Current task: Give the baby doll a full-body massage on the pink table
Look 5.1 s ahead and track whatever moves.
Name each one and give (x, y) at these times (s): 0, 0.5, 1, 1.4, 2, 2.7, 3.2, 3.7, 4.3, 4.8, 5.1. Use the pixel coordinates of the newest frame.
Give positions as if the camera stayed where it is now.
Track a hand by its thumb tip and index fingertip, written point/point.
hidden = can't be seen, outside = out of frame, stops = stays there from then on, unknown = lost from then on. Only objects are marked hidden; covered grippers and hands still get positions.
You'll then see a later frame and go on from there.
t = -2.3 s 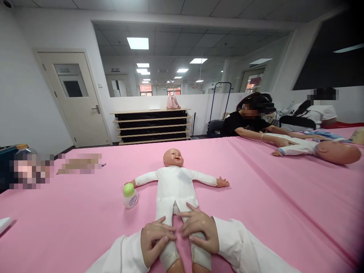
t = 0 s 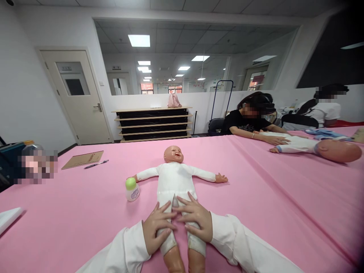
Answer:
left hand: (172, 229)/(178, 229) (164, 215)/(167, 200) (159, 210)/(163, 226) (161, 208)/(161, 195) (152, 207)/(159, 218) (161, 211)/(167, 209) (160, 214)/(167, 213) (165, 229)/(174, 231) (161, 219)/(168, 208) (168, 233)/(178, 230) (164, 231)/(174, 223)
right hand: (183, 229)/(174, 222) (186, 207)/(183, 186) (189, 229)/(179, 235) (183, 210)/(181, 189) (189, 217)/(178, 209) (185, 225)/(174, 214) (188, 228)/(176, 209) (190, 240)/(176, 230) (188, 227)/(176, 208) (192, 245)/(176, 235) (191, 237)/(175, 221)

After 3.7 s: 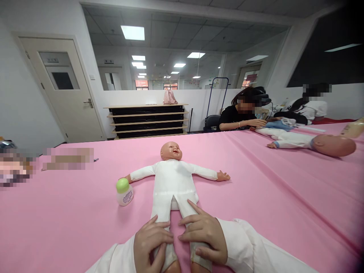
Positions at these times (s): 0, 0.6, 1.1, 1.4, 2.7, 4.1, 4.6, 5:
left hand: (164, 240)/(175, 242) (159, 228)/(167, 214) (168, 246)/(180, 240) (163, 243)/(174, 232) (167, 241)/(177, 233) (150, 218)/(157, 233) (152, 209)/(151, 206) (153, 210)/(153, 208)
right hand: (195, 253)/(177, 241) (192, 237)/(177, 213) (198, 261)/(177, 247) (196, 250)/(176, 231) (191, 251)/(178, 238) (201, 220)/(189, 219) (198, 193)/(194, 188) (200, 193)/(195, 187)

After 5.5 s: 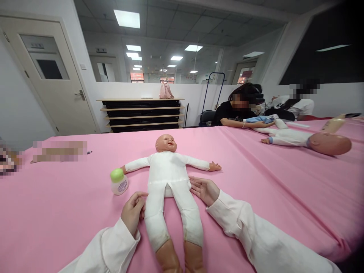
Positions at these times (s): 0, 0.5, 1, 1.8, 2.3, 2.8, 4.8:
left hand: (147, 197)/(147, 196) (147, 197)/(147, 196) (148, 197)/(148, 196) (145, 194)/(145, 189) (152, 163)/(156, 164) unknown
right hand: (194, 182)/(189, 176) (194, 184)/(189, 176) (194, 183)/(189, 176) (194, 176)/(192, 173) (197, 158)/(191, 156) unknown

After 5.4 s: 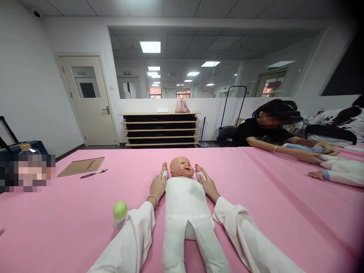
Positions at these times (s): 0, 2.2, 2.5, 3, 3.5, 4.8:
left hand: (165, 176)/(163, 169) (157, 204)/(161, 193) (157, 207)/(161, 193) (156, 206)/(161, 192) (156, 204)/(160, 192) (165, 177)/(163, 169)
right hand: (200, 174)/(200, 166) (207, 193)/(206, 197) (210, 194)/(206, 197) (207, 195)/(207, 197) (206, 193)/(203, 197) (202, 174)/(202, 164)

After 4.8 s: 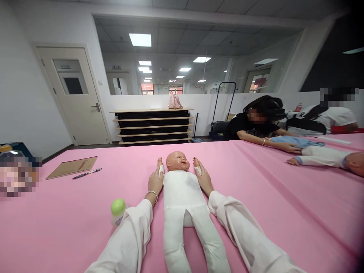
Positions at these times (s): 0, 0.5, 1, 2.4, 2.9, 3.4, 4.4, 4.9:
left hand: (162, 172)/(159, 165) (159, 179)/(151, 170) (160, 187)/(162, 178) (157, 179)/(146, 171) (158, 193)/(153, 177) (163, 176)/(158, 167) (158, 182)/(152, 172) (158, 197)/(158, 183)
right hand: (197, 168)/(197, 159) (199, 180)/(204, 170) (197, 182)/(196, 176) (201, 176)/(206, 168) (202, 178)/(200, 174) (198, 176)/(200, 167) (201, 175)/(203, 169) unknown

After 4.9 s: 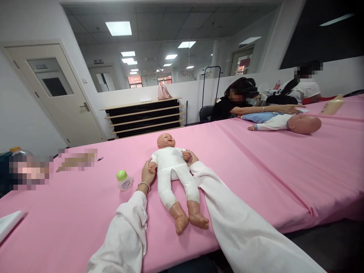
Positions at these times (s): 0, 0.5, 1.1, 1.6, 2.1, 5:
left hand: (153, 168)/(152, 158) (155, 152)/(152, 151) (155, 151)/(152, 151) (152, 166)/(153, 159) (154, 161)/(154, 158) (154, 150)/(155, 155)

